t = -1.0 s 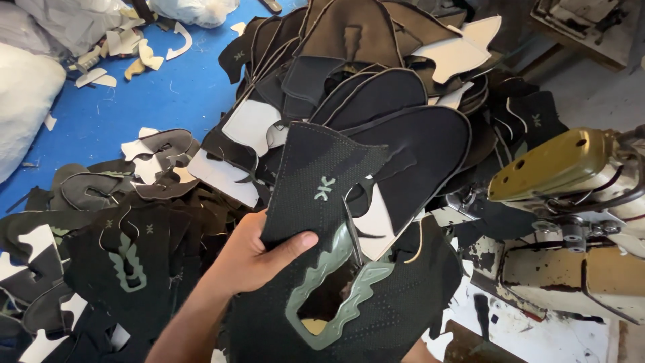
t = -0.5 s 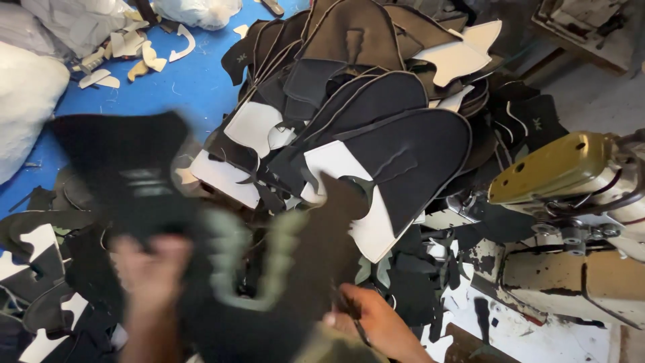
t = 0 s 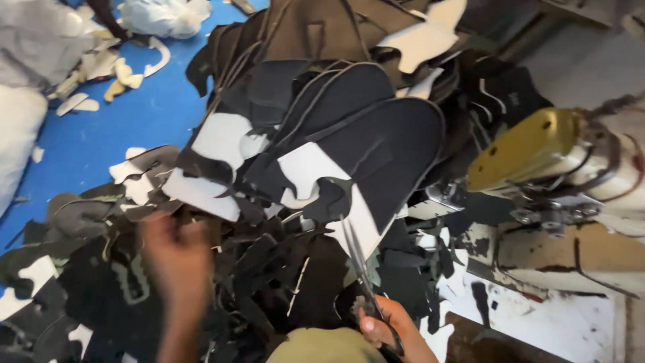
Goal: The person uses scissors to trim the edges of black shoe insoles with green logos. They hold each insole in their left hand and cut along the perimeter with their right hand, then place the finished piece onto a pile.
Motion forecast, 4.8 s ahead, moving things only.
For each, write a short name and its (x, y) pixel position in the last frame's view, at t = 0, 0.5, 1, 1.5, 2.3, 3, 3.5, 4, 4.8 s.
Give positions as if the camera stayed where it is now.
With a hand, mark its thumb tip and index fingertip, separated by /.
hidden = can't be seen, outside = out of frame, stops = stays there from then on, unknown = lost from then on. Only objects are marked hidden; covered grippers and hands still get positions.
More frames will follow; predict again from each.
black shoe upper with green trim: (368, 163) (367, 157) (242, 159) (137, 191) (213, 196) (221, 203) (207, 203) (252, 212) (249, 208)
metal scissors with dark handles: (365, 282) (387, 280) (381, 275) (348, 264) (364, 317) (340, 256) hidden hidden (342, 275)
left hand: (206, 227)/(179, 215) (384, 221)/(367, 160) (255, 229)/(251, 200) (235, 229)/(216, 192) (289, 253)/(285, 233) (298, 261)/(295, 252) (285, 254)/(282, 233) (298, 263)/(299, 245) (276, 252)/(277, 228)
right hand: (366, 315)/(369, 326) (385, 313)/(383, 325) (368, 302)/(368, 312) (339, 294)/(345, 304) (339, 326)/(335, 294) (310, 335)/(300, 302) unknown

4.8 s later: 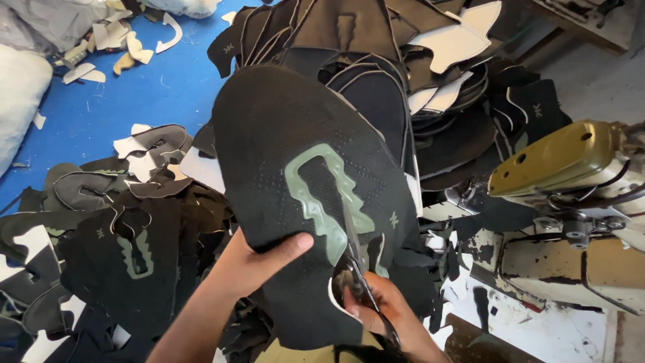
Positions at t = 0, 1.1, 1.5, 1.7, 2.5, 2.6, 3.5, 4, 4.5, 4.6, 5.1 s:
black shoe upper with green trim: (314, 187) (333, 201) (334, 209) (335, 204) (341, 234) (341, 232) (338, 227) (333, 220) (340, 229) (339, 225) (350, 224)
metal scissors with dark handles: (358, 267) (351, 273) (356, 276) (363, 274) (358, 284) (357, 282) (359, 269) (353, 263) (357, 265) (357, 259) (367, 259)
left hand: (302, 238)/(301, 215) (304, 234)/(301, 198) (314, 244)/(314, 216) (316, 243)/(314, 219) (321, 253)/(322, 224) (321, 252)/(324, 223) (318, 235)/(312, 204) (306, 228)/(300, 193) (321, 237)/(319, 203) (320, 237)/(314, 200) (330, 234)/(328, 190)
right hand: (348, 307)/(349, 301) (347, 316)/(355, 311) (348, 318)/(359, 312) (347, 315)/(352, 313) (349, 324)/(351, 311) (350, 326)/(342, 301) (352, 309)/(341, 290) (361, 312)/(337, 283) (355, 309)/(332, 258) (355, 304)/(333, 264) (360, 297)/(346, 249)

